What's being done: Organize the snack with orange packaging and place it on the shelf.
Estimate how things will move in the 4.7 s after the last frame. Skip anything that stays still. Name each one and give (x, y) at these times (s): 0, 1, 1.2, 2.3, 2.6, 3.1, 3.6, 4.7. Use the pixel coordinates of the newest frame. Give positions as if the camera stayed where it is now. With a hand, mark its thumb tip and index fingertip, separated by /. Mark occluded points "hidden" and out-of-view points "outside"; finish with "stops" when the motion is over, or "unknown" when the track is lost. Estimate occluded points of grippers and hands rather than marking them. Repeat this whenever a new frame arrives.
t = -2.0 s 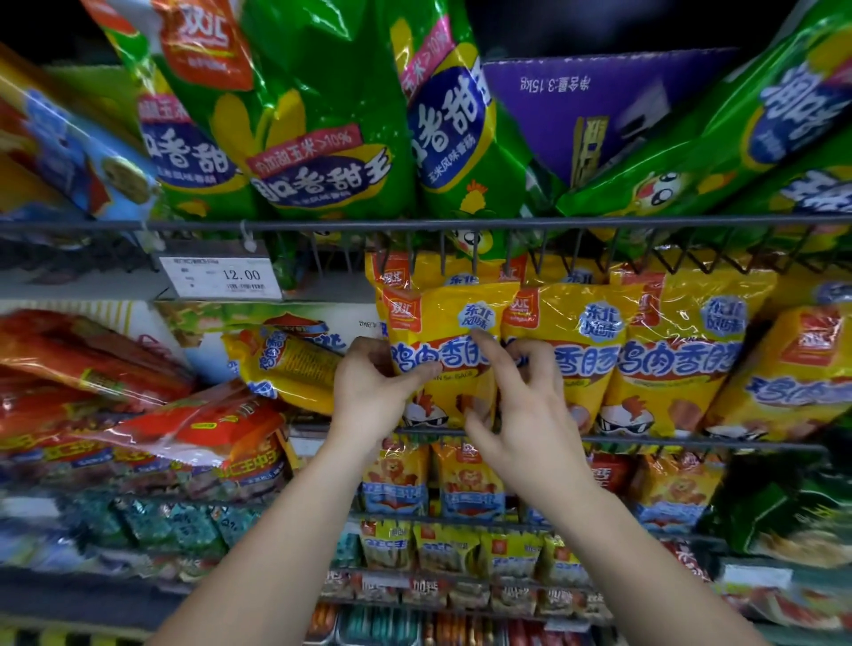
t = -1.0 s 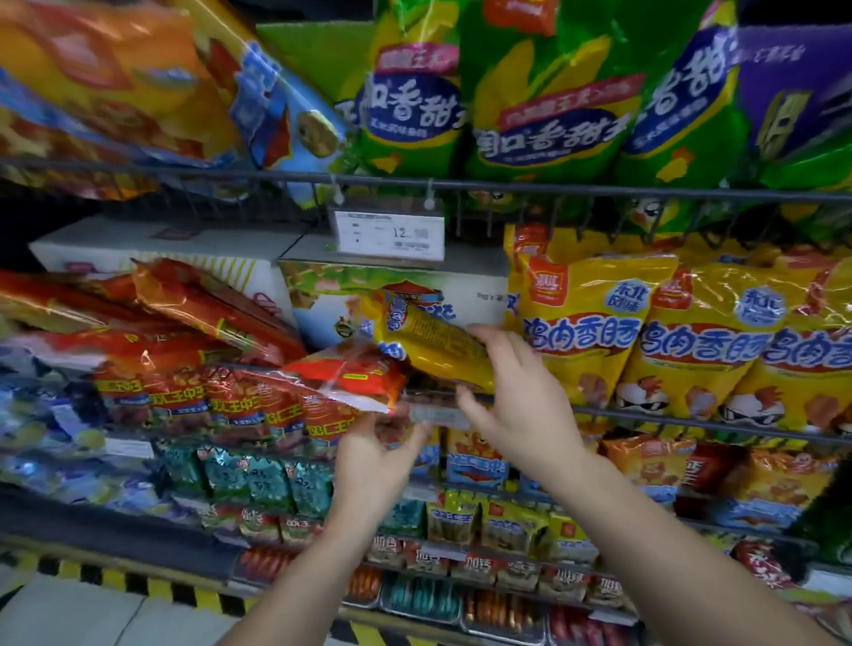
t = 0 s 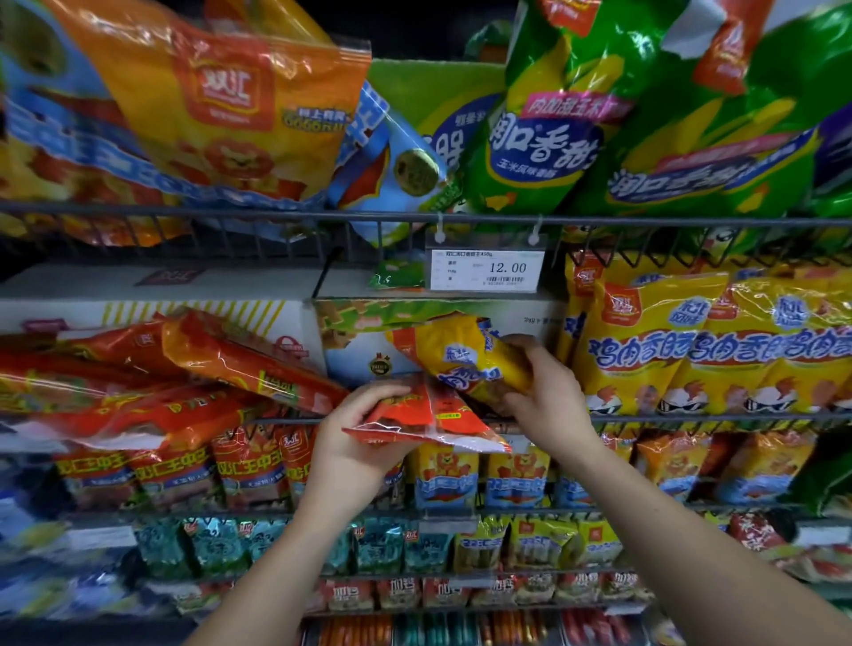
yellow chicken sausage pack: (466, 357) (520, 344) stops
orange Marco Polo sausage pack: (423, 416) (410, 414) (412, 414) (413, 413) (408, 389) (414, 341) stops
left hand: (429, 436)/(414, 392) (410, 437)/(404, 390) (408, 441)/(404, 393) (412, 435)/(404, 390) (414, 405)/(395, 365) (414, 342)/(401, 332) (412, 314)/(395, 314) (338, 392)/(319, 391)
right hand: (496, 389)/(502, 340) (533, 337)/(523, 364) (529, 334)/(524, 363) (489, 388)/(496, 332) (485, 403)/(493, 318) (477, 386)/(489, 318) (482, 388)/(490, 320) (454, 389)/(461, 346)

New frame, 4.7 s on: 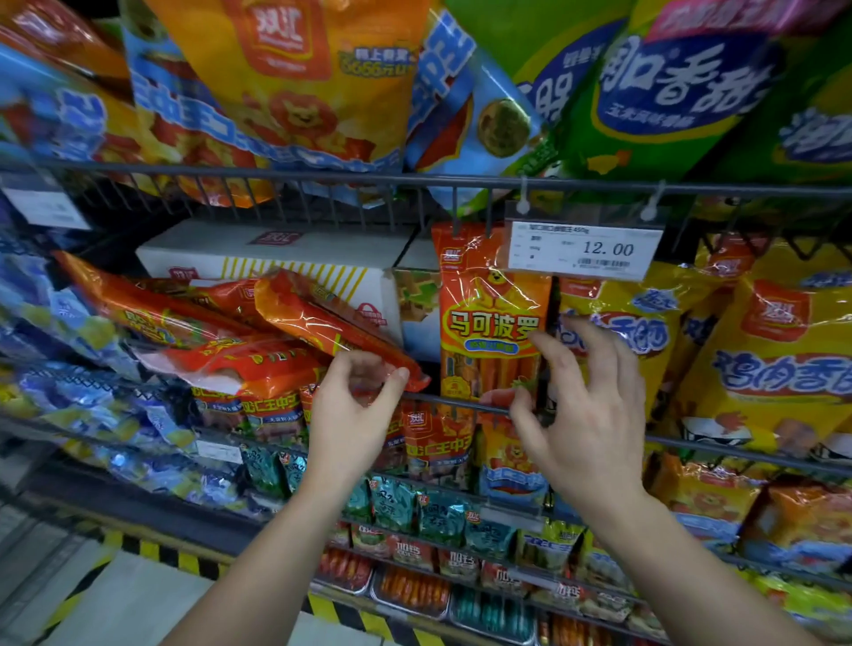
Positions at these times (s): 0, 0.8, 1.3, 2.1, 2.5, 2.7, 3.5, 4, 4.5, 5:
orange Marco Polo sausage pack: (335, 326) (302, 315) (316, 315) (366, 306) (391, 304) stops
orange Marco Polo sausage pack: (240, 362) (234, 363) (228, 361) (236, 360) (246, 362) (248, 364) (266, 322) (291, 298) (307, 297) (297, 295)
left hand: (403, 367)/(385, 363) (269, 393)/(256, 402) (250, 378)/(250, 347) (257, 376)/(253, 351) (265, 386)/(264, 373) (266, 386)/(267, 365) (268, 333)/(262, 328) (254, 282)/(256, 282) (273, 273)/(278, 283) (256, 305)/(250, 287)
right hand: (526, 384)/(541, 337) (327, 365)/(343, 305) (343, 358)/(360, 316) (383, 337)/(403, 306) (414, 324)/(422, 307) (416, 336)/(435, 312) (306, 347)/(327, 319) (318, 308)/(339, 317) (325, 297)/(348, 325) (321, 304)/(342, 326)

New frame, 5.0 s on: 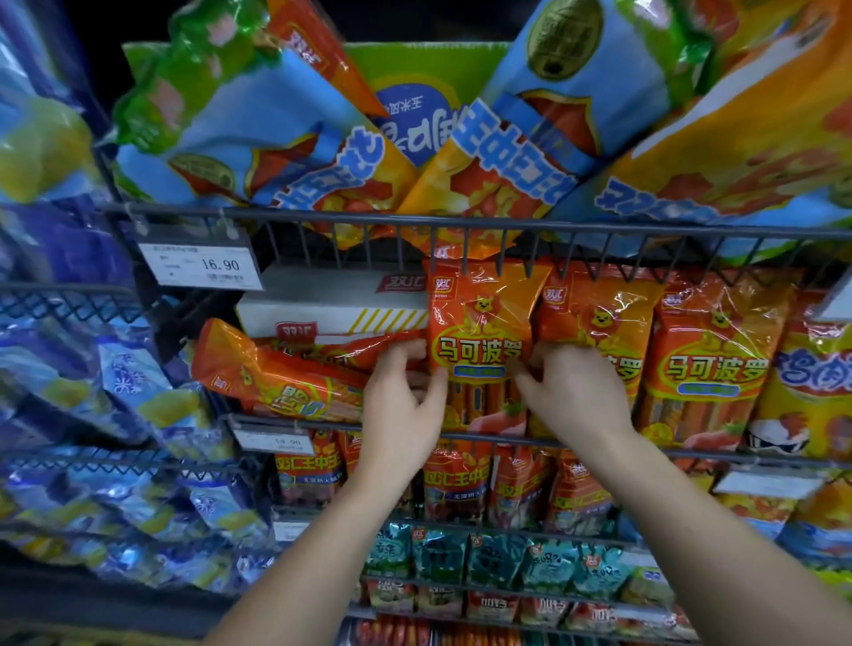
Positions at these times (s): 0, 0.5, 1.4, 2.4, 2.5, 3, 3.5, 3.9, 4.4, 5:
orange Marco Polo sausage pack: (280, 380) (304, 383) (332, 344) (396, 349) (397, 348) (393, 346) (397, 348) (404, 345) stops
orange Marco Polo sausage pack: (366, 353) (366, 353) (366, 353) (366, 353) (366, 353) (366, 353) (307, 375) stops
left hand: (441, 364)/(432, 344) (303, 416)/(299, 411) (275, 360)/(262, 349) (351, 329)/(344, 312) (353, 327)/(345, 311) (330, 351)/(323, 336) (312, 377)/(299, 325) (316, 380)/(310, 321) (320, 380)/(307, 321) (316, 375)/(300, 328)
right hand: (509, 357)/(534, 380) (385, 404)/(390, 382) (349, 370)/(365, 346) (400, 351)/(439, 390) (399, 348)/(438, 392) (401, 346)/(447, 393) (397, 379)/(420, 382) (355, 400)/(371, 363) (354, 390)/(366, 338) (363, 390)/(375, 339)

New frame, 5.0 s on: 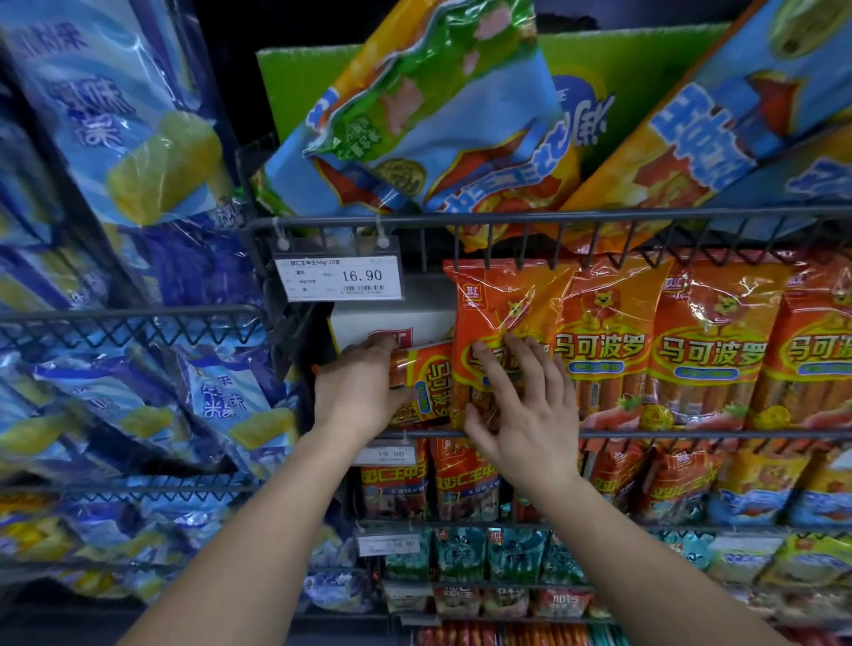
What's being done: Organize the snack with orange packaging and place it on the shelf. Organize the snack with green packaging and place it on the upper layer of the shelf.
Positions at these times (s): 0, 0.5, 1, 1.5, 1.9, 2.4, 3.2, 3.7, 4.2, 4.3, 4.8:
orange Marco Polo sausage pack: (509, 344) (509, 344) (510, 343) (506, 343) (499, 344) stops
orange Marco Polo sausage pack: (410, 382) (410, 348) (412, 341) (401, 342) (393, 348) stops
orange and blue lion sausage bag: (362, 73) (362, 73) (362, 73) (362, 73) (362, 73) (362, 73) (362, 73) (362, 73) (362, 73) (362, 73) (399, 67)
left hand: (416, 383)/(393, 336) (406, 362)/(375, 338) (406, 357)/(377, 347) (390, 356)/(379, 348) (368, 360)/(369, 359) (421, 385)/(388, 325) (439, 392)/(414, 330) (395, 273)/(368, 236) (331, 174)/(289, 110) (350, 177)/(308, 89) (373, 177)/(358, 108)
right hand: (474, 395)/(486, 341) (480, 396)/(489, 343) (478, 394)/(489, 342) (477, 390)/(489, 337) (467, 392)/(474, 333) (462, 394)/(473, 321) (463, 395)/(467, 328) (507, 328)/(513, 291) (512, 179)/(564, 63) (492, 168)/(564, 26) (488, 162)/(524, 36)

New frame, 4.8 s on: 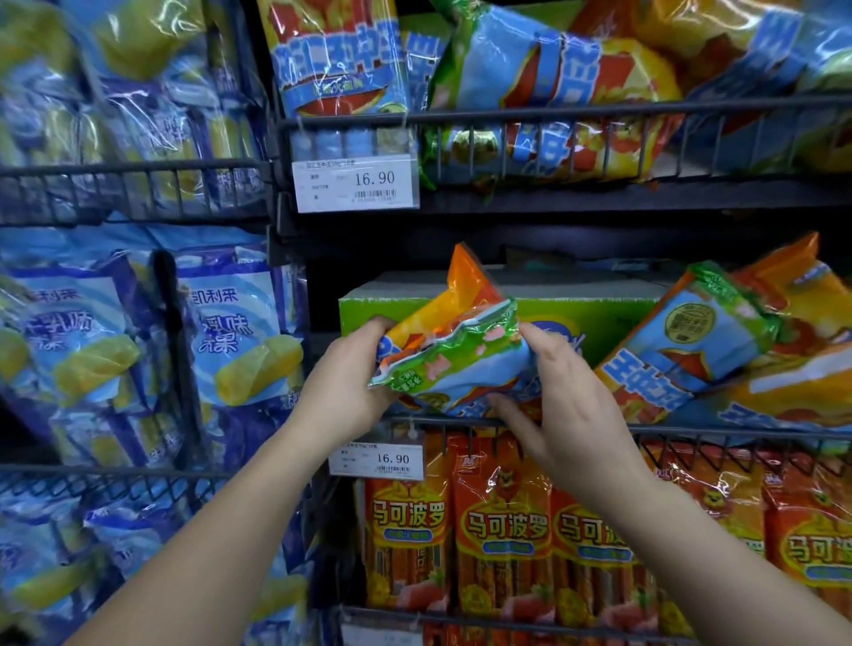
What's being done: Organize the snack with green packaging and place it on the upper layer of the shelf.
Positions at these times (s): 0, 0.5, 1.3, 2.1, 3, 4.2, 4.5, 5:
orange and blue lion sausage bag: (433, 317) (397, 320) (390, 318) (383, 321) stops
orange and blue lion sausage bag: (463, 366) (462, 365) (456, 364) (453, 365) (474, 364) (496, 283) (482, 305) (488, 320)
left hand: (408, 382)/(403, 337) (390, 362)/(369, 329) (375, 295)/(362, 305) (366, 304)/(320, 280) (467, 369)/(445, 321) (484, 335)/(448, 309) (478, 342)/(439, 324) (468, 339)/(435, 349)
right hand: (492, 390)/(514, 319) (493, 390)/(510, 322) (485, 398)/(508, 326) (498, 406)/(507, 328) (497, 380)/(518, 338) (519, 324)/(564, 257) (507, 336)/(539, 266) (510, 350)/(534, 305)

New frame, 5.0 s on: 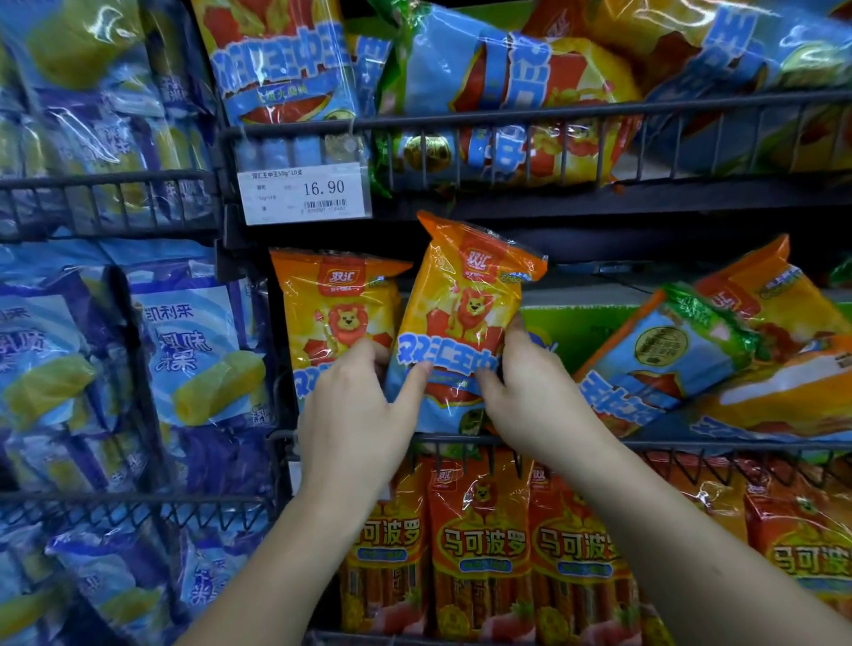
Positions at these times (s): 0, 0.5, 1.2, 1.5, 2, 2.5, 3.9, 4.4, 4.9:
orange and blue lion sausage bag: (455, 330) (444, 332) (438, 342) stops
orange and blue lion sausage bag: (652, 366) (652, 366) (652, 366) (652, 366) (650, 360) (637, 357) (584, 264) (580, 363) (579, 351)
left hand: (430, 353)/(397, 363) (415, 355)/(378, 376) (411, 368)/(373, 374) (459, 373)/(430, 355) (638, 410)/(607, 347) (627, 385)/(598, 362) (593, 300)/(563, 221) (557, 392)/(566, 335) (576, 364)/(520, 264)
right hand: (478, 362)/(503, 313) (464, 363)/(497, 292) (461, 371)/(488, 297) (535, 361)/(545, 312) (680, 416)/(672, 386) (689, 422)/(680, 382) (724, 369)/(788, 294) (600, 416)/(612, 354) (587, 379)/(629, 342)

